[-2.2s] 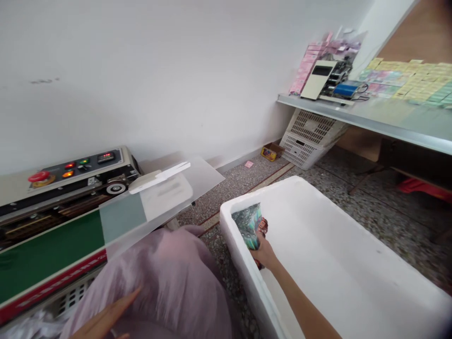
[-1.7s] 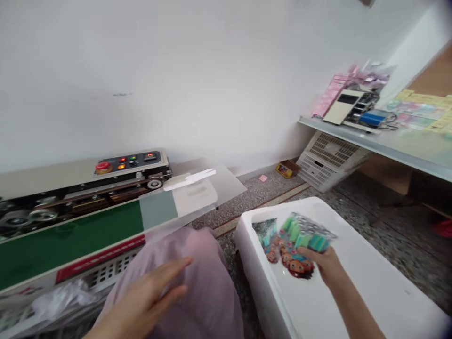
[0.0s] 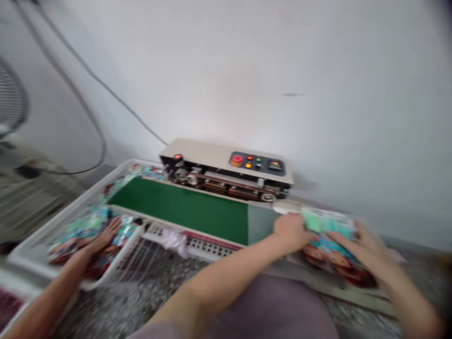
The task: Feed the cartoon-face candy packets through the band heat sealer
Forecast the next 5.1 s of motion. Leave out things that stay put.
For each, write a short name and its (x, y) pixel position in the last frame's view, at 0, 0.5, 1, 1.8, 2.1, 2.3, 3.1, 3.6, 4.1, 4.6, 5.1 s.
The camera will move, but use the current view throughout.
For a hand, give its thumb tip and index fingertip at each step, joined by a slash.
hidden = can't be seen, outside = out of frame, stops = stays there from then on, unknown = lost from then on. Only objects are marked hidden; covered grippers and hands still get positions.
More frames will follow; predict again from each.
stack of cartoon-face candy packets: (333, 245) (310, 234) (317, 237) (324, 240) (329, 242) (328, 241) (326, 244) (333, 244) (333, 243) stops
cartoon-face candy packet: hidden hidden hidden (272, 222) (250, 217) (221, 207) (221, 207) hidden hidden hidden hidden
cartoon-face candy packet: hidden hidden hidden (288, 230) (285, 226) (287, 226) (212, 207) (212, 207) hidden hidden hidden
cartoon-face candy packet: hidden hidden hidden hidden hidden hidden (278, 226) (235, 211) (235, 211) (235, 211) hidden
cartoon-face candy packet: hidden hidden hidden hidden hidden hidden hidden (280, 226) (247, 216) (193, 200) (193, 200)
cartoon-face candy packet: hidden hidden hidden hidden hidden hidden hidden hidden (284, 225) (276, 224) (220, 208)
left hand: (323, 241)/(304, 228) (292, 222)/(289, 206) (285, 228)/(288, 215) (273, 229)/(281, 217) (246, 215)/(255, 209) (281, 232)/(287, 221) (287, 239)/(292, 222) (276, 228)/(278, 214) (265, 226)/(264, 210) (281, 237)/(283, 219) (293, 236)/(293, 221)

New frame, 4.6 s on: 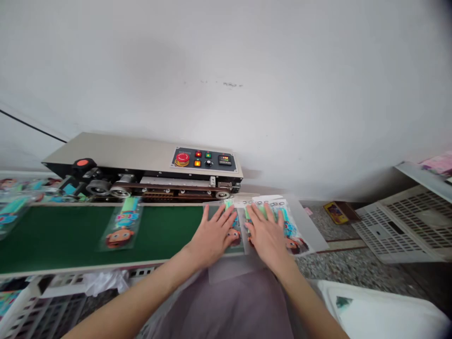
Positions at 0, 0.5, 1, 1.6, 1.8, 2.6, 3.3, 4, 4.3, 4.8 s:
cartoon-face candy packet: (232, 223) (167, 222) (167, 222) hidden hidden hidden hidden hidden hidden hidden
cartoon-face candy packet: hidden (237, 223) (220, 224) (141, 227) (94, 226) hidden hidden hidden hidden hidden
cartoon-face candy packet: hidden hidden (240, 225) (240, 225) (231, 224) (200, 221) (81, 225) hidden hidden hidden
cartoon-face candy packet: hidden hidden hidden hidden hidden (241, 222) (213, 221) (96, 227) (96, 227) hidden
cartoon-face candy packet: hidden hidden hidden hidden hidden hidden (240, 222) (202, 219) (156, 223) (156, 223)
left hand: (238, 235)/(238, 215) (248, 231)/(247, 214) (226, 234)/(230, 216) (143, 243)/(153, 225) (193, 244)/(203, 230) (216, 228)/(213, 212) (223, 228)/(222, 211) (227, 224)/(229, 211) (249, 234)/(250, 215) (245, 236)/(251, 218)
right hand: (247, 220)/(245, 207) (274, 225)/(267, 212) (246, 223)/(242, 209) (245, 224)/(246, 212) (243, 222)/(244, 210) (242, 218)/(244, 204) (237, 218)/(240, 203) (245, 221)/(246, 208) (261, 224)/(263, 212) (257, 229)/(259, 217)

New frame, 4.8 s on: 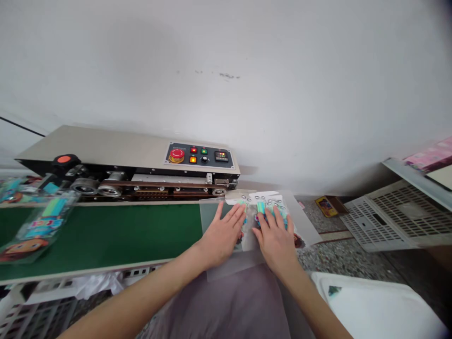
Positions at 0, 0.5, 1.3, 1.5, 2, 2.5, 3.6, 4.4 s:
cartoon-face candy packet: (239, 224) (219, 220) (76, 230) (76, 230) hidden hidden hidden hidden
cartoon-face candy packet: hidden (239, 218) (209, 221) (177, 219) (177, 219) hidden hidden hidden
cartoon-face candy packet: hidden hidden (234, 216) (239, 220) (209, 220) (126, 225) hidden hidden
cartoon-face candy packet: hidden hidden hidden hidden (235, 216) (218, 221) hidden hidden
cartoon-face candy packet: hidden hidden hidden hidden hidden (234, 219) (140, 224) hidden
cartoon-face candy packet: hidden hidden hidden hidden hidden hidden (238, 220) (119, 224)
left hand: (242, 232)/(248, 214) (224, 228)/(226, 212) (204, 223)/(217, 207) (224, 225)/(232, 209) (219, 226)/(226, 211) (224, 227)/(227, 210) (248, 233)/(249, 216) (231, 229)/(236, 212)
right hand: (254, 225)/(256, 212) (234, 226)/(236, 209) (236, 219)/(231, 205) (263, 219)/(257, 208) (236, 215)/(243, 201) (237, 224)/(236, 207) (269, 220)/(270, 207) (239, 218)/(241, 204)

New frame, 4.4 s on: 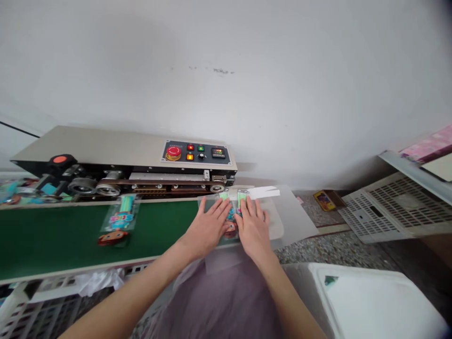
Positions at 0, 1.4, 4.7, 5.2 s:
stack of cartoon-face candy packets: hidden (358, 305) (320, 306) (331, 312)
cartoon-face candy packet: (227, 217) (137, 223) hidden hidden
cartoon-face candy packet: (244, 214) (204, 213) hidden hidden
left hand: (229, 224)/(234, 208) (178, 262)/(197, 236) unknown
right hand: (237, 214)/(239, 200) (199, 213)/(205, 199) (329, 313)/(320, 296) (339, 314)/(330, 302)

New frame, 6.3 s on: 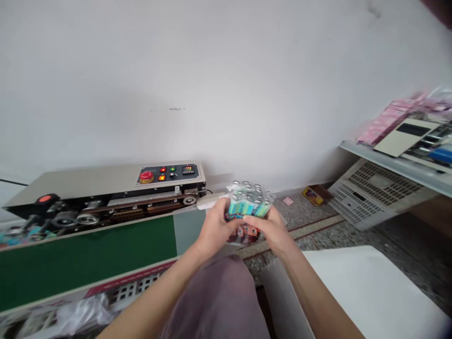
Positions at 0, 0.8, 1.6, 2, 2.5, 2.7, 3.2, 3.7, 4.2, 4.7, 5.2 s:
stack of cartoon-face candy packets: (246, 213) (232, 217) stops
cartoon-face candy packet: hidden (210, 220) (176, 229) (112, 242) (112, 242) (112, 242) hidden hidden hidden hidden hidden
cartoon-face candy packet: hidden hidden (204, 221) (203, 222) (194, 226) (176, 229) (91, 247) (91, 247) hidden hidden hidden
cartoon-face candy packet: hidden hidden hidden hidden hidden (204, 222) (200, 222) (197, 223) (140, 234) (140, 234) hidden
cartoon-face candy packet: hidden hidden hidden hidden hidden hidden hidden hidden (201, 223) (198, 225) (157, 229)
left hand: (240, 220)/(235, 211) (209, 216)/(206, 201) (189, 227)/(191, 216) (214, 232)/(215, 215) (200, 235)/(202, 219) (187, 231)/(187, 218) (213, 236)/(214, 221) (203, 233)/(207, 219) (192, 225)/(199, 215) (201, 231)/(208, 216) (199, 229)/(206, 216)
right hand: (243, 217)/(244, 203) (237, 212)/(245, 199) (214, 219)/(215, 207) (221, 211)/(222, 203) (208, 219)/(210, 206) (206, 215)/(208, 205) (220, 211)/(215, 200) (222, 223)/(222, 210) (206, 222)/(205, 208) (210, 225)/(210, 214) (220, 220)/(216, 211)

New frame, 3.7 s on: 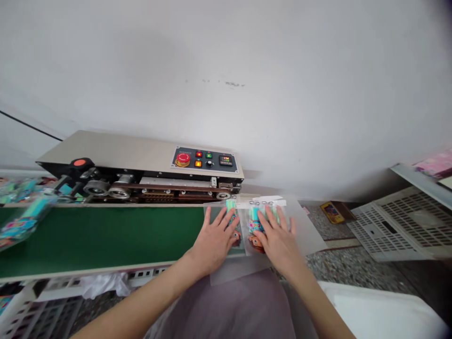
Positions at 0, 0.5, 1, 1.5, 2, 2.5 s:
cartoon-face candy packet: (233, 224) (171, 222) (171, 222) hidden hidden hidden
cartoon-face candy packet: hidden (237, 225) (235, 227) (188, 219) stops
left hand: (238, 237)/(240, 220) (230, 226)/(235, 214) (237, 234)/(244, 218) (235, 231)/(241, 217) (247, 239)/(250, 220) (238, 234)/(240, 216)
right hand: (257, 228)/(256, 212) (242, 224)/(240, 207) (245, 228)/(243, 215) (257, 226)/(250, 213) (257, 210)/(242, 203) (251, 229)/(249, 215)

